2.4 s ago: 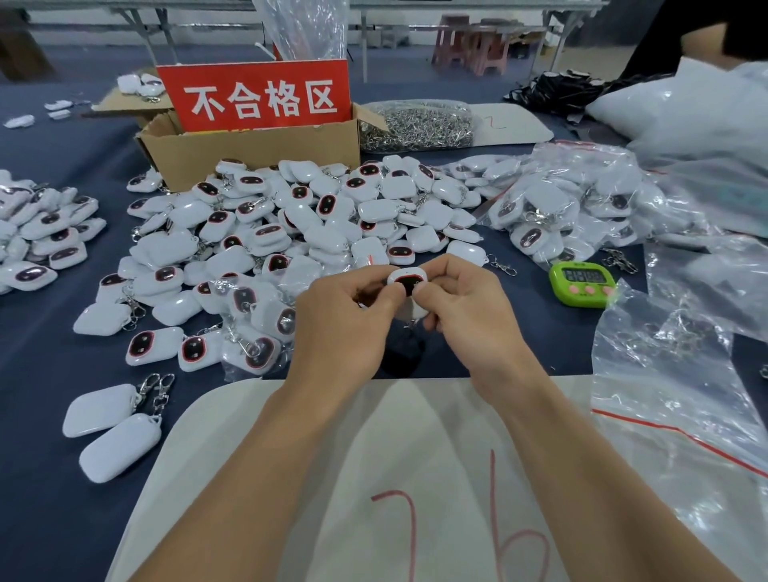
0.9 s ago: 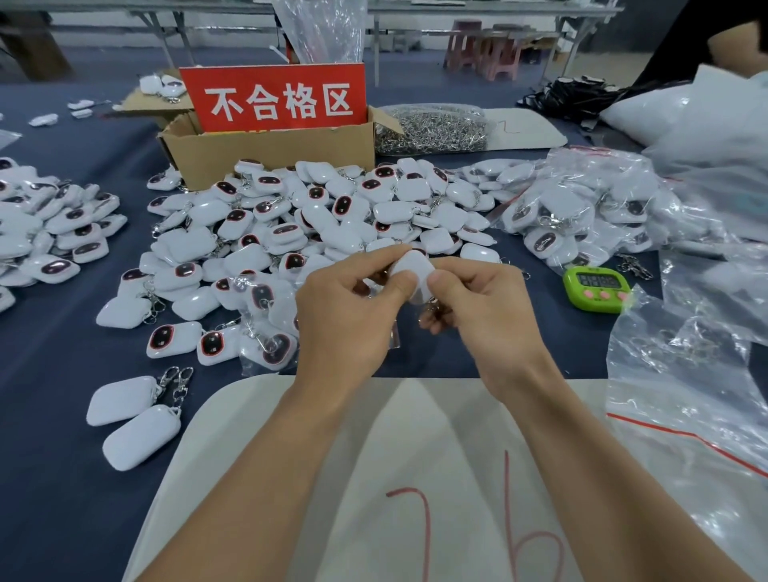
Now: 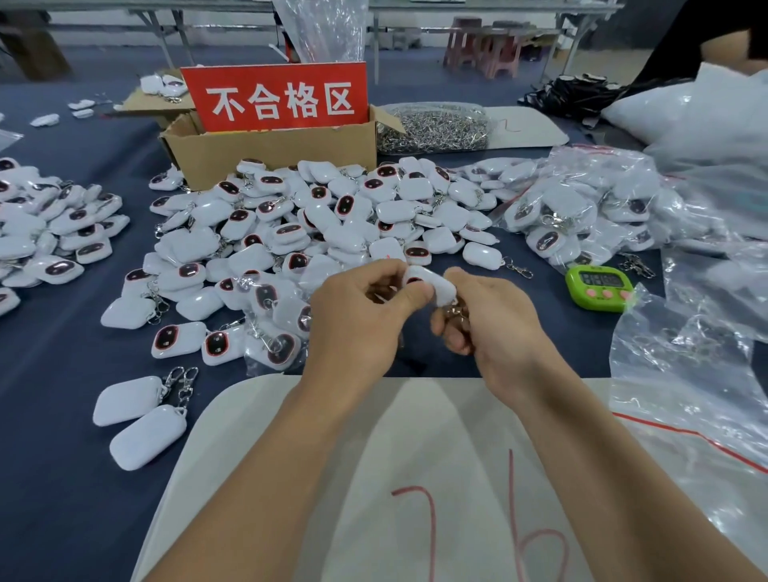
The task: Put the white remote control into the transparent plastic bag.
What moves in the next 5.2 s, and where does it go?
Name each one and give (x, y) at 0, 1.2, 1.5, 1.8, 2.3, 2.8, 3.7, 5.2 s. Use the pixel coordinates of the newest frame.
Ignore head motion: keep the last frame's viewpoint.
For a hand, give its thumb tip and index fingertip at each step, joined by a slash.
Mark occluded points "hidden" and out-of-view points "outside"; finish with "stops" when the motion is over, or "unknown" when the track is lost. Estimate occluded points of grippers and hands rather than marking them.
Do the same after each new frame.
white keychain remote: (482, 256) (482, 256) (482, 256) (482, 256) (473, 253) (473, 281) (441, 288) (420, 262)
transparent zip plastic bag: (294, 318) (322, 310) (321, 319) (338, 326) (356, 326) (342, 325) (369, 335) (369, 335)
left hand: (428, 283)/(423, 280) (411, 295)/(428, 243) (413, 313)/(422, 231) (429, 306)/(458, 240) (451, 334)/(460, 293) (419, 317)/(410, 265) (420, 266)/(440, 253) (421, 252)/(420, 257)
right hand: (447, 277)/(421, 297) (437, 283)/(438, 313) (446, 284)/(451, 308) (427, 302)/(442, 330) (467, 290)/(468, 249) (489, 278)/(497, 308) (448, 281)/(433, 283) (424, 286)/(422, 250)

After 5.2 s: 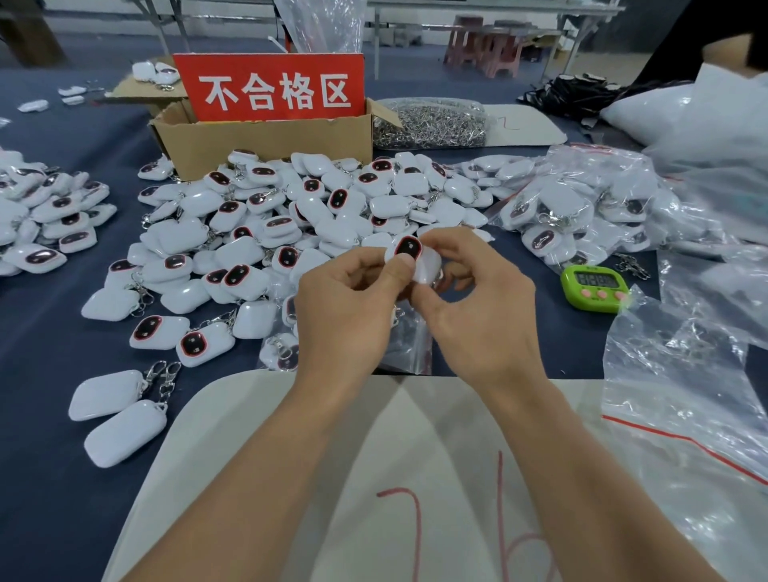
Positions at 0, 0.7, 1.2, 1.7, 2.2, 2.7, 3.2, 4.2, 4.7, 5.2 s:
white keychain remote: (412, 258) (403, 256) (460, 255) (438, 292) (402, 315) (368, 336) (368, 336) hidden hidden hidden
white keychain remote: (377, 241) (377, 241) (377, 241) (377, 241) (377, 241) (377, 241) (421, 233) (443, 290) (431, 282) (426, 281)
transparent zip plastic bag: (348, 334) (348, 334) (351, 331) (336, 323) (354, 329) stops
left hand: (412, 248)/(412, 253) (394, 254)/(390, 250) (414, 287)/(415, 307) (411, 294)/(404, 326) (373, 255)/(374, 297) (254, 240)/(264, 260) (273, 247)/(273, 263) (427, 282)/(438, 261) (428, 272)/(436, 254) (426, 270)/(429, 252)
right hand: (416, 282)/(414, 245) (410, 287)/(413, 232) (485, 249)/(456, 270) (451, 263)/(456, 297) (475, 286)/(451, 270) (399, 248)/(399, 235) (435, 232)/(439, 256) (443, 283)/(423, 280) (434, 299)/(408, 277) (421, 313)/(404, 281)

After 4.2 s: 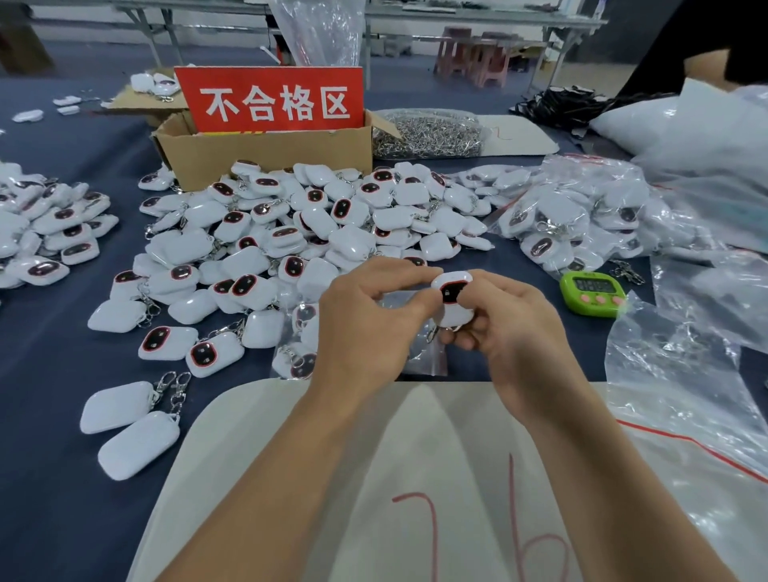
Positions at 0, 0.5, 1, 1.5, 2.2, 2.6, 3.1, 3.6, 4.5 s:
white keychain remote: (452, 299) (441, 291) (436, 291) (443, 287) (442, 287) (440, 290) (471, 308) (448, 321) (405, 345)
transparent zip plastic bag: (360, 336) (360, 336) (360, 336) (360, 336) (360, 336) (360, 336) (358, 331) (346, 329) (370, 335)
left hand: (436, 291)/(446, 270) (437, 282)/(445, 264) (436, 279)/(438, 262) (428, 292)/(430, 272) (432, 295)/(436, 263) (416, 274)/(420, 305) (454, 344)/(414, 361) (435, 307)/(423, 342) (247, 264)/(266, 262)
right hand: (451, 292)/(431, 289) (442, 307)/(417, 287) (430, 321)/(413, 291) (458, 292)/(456, 270) (465, 270)/(446, 281) (452, 279)/(463, 306) (479, 292)/(489, 315) (434, 318)/(419, 335) (446, 273)/(413, 250)

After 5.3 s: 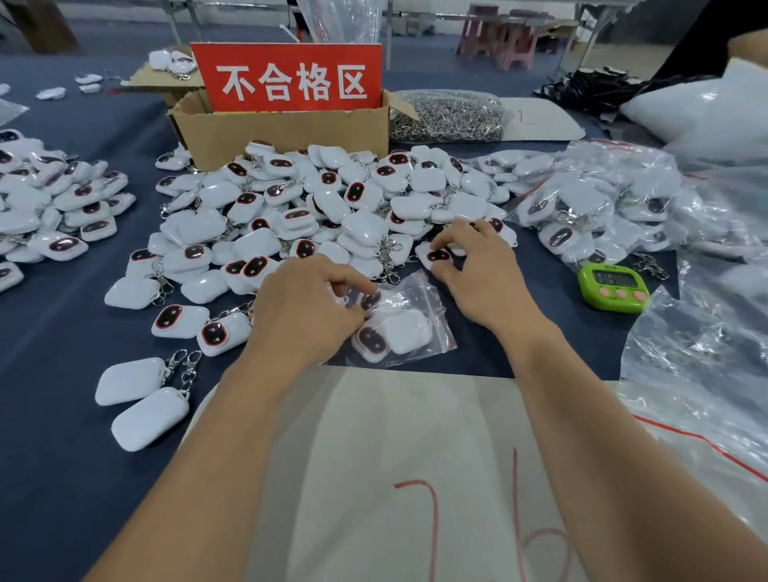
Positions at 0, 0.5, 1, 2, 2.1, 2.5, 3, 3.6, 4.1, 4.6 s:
white keychain remote: (434, 254) (450, 276) (484, 300) (439, 247) (435, 255) (445, 268) (433, 272) (435, 266) (430, 258) (429, 261)
left hand: (366, 304)/(377, 295) (357, 284)/(380, 289) (361, 279)/(384, 281) (426, 265)/(442, 225) (420, 261)/(428, 224) (426, 266)/(445, 233) (421, 258)/(435, 239) (425, 259)/(429, 246) (423, 263)/(426, 230) (415, 248)/(418, 234)
right hand: (438, 260)/(434, 246) (466, 295)/(437, 249) (465, 311)/(466, 287) (441, 263)/(440, 248) (440, 270)/(433, 254) (442, 264)/(431, 265) (434, 277)/(417, 267) (435, 284)/(420, 265) (432, 269)/(415, 238) (430, 268)/(423, 224)

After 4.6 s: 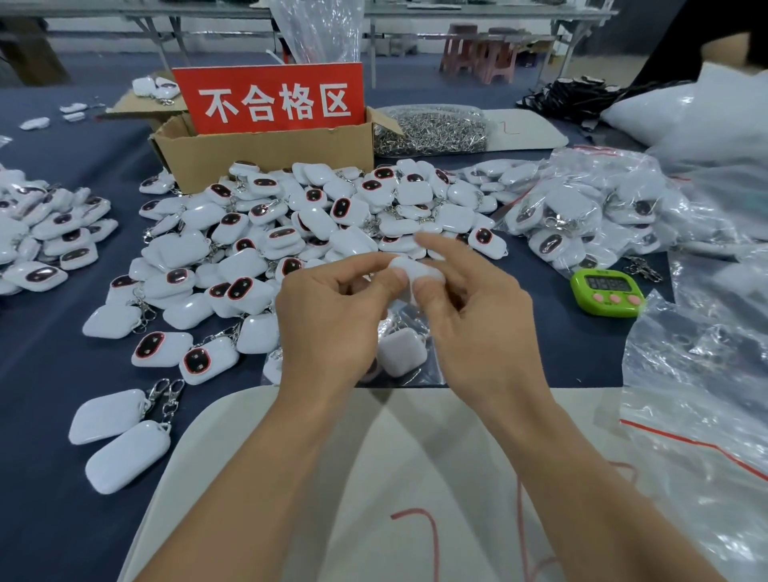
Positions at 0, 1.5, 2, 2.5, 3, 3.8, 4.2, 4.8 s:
white keychain remote: (415, 276) (460, 310) hidden hidden hidden hidden hidden hidden
white keychain remote: (450, 249) (450, 249) (450, 249) (448, 256) (504, 272) (504, 260) (464, 272) (432, 293)
transparent zip plastic bag: (364, 344) (347, 333) (360, 338) (367, 345) stops
left hand: (403, 262)/(404, 247) (445, 326)/(419, 343) (413, 284)/(409, 304) (278, 257)/(295, 277) (277, 250)/(295, 269) (317, 288)/(342, 275) (345, 286)/(371, 231) (425, 284)/(434, 262)
right hand: (420, 281)/(410, 238) (470, 298)/(506, 317) (461, 263)/(452, 290) (458, 279)/(444, 248) (531, 265)/(508, 268) (506, 260)/(495, 263) (456, 283)/(450, 278) (434, 292)/(407, 292)

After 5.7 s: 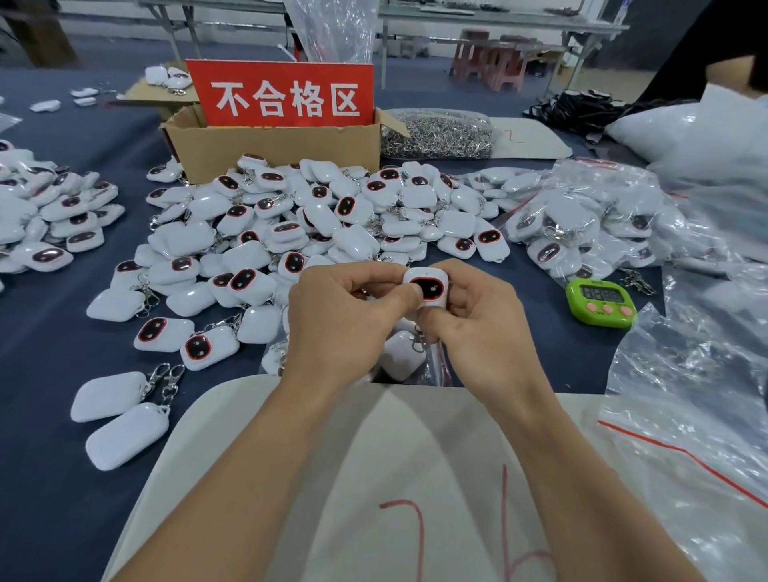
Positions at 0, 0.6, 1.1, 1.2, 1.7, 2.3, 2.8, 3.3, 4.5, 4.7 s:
white keychain remote: (426, 289) (428, 287) (430, 285) (437, 278) (473, 286) hidden hidden hidden hidden hidden
white keychain remote: (491, 244) (491, 244) (491, 244) (491, 244) (491, 244) (491, 244) (484, 241) (471, 273) (432, 296) (433, 299)
transparent zip plastic bag: (360, 342) (360, 342) (360, 342) (360, 342) (357, 337) (336, 332) (344, 305) (338, 332) (353, 339) (353, 339)
left hand: (428, 280)/(419, 267) (411, 292)/(409, 254) (397, 305)/(420, 250) (421, 297)/(423, 249) (443, 311)/(407, 332) (405, 292)/(405, 310) (367, 260)/(373, 280) (426, 322)/(412, 338) (411, 276)/(438, 257) (418, 289)/(435, 262)
right hand: (423, 312)/(406, 287) (442, 296)/(440, 280) (442, 284)/(443, 257) (453, 274)/(447, 257) (485, 280)/(486, 282) (422, 322)/(394, 327) (457, 276)/(484, 228) (482, 280)/(471, 280) (439, 283)/(423, 300) (440, 284)/(428, 302)

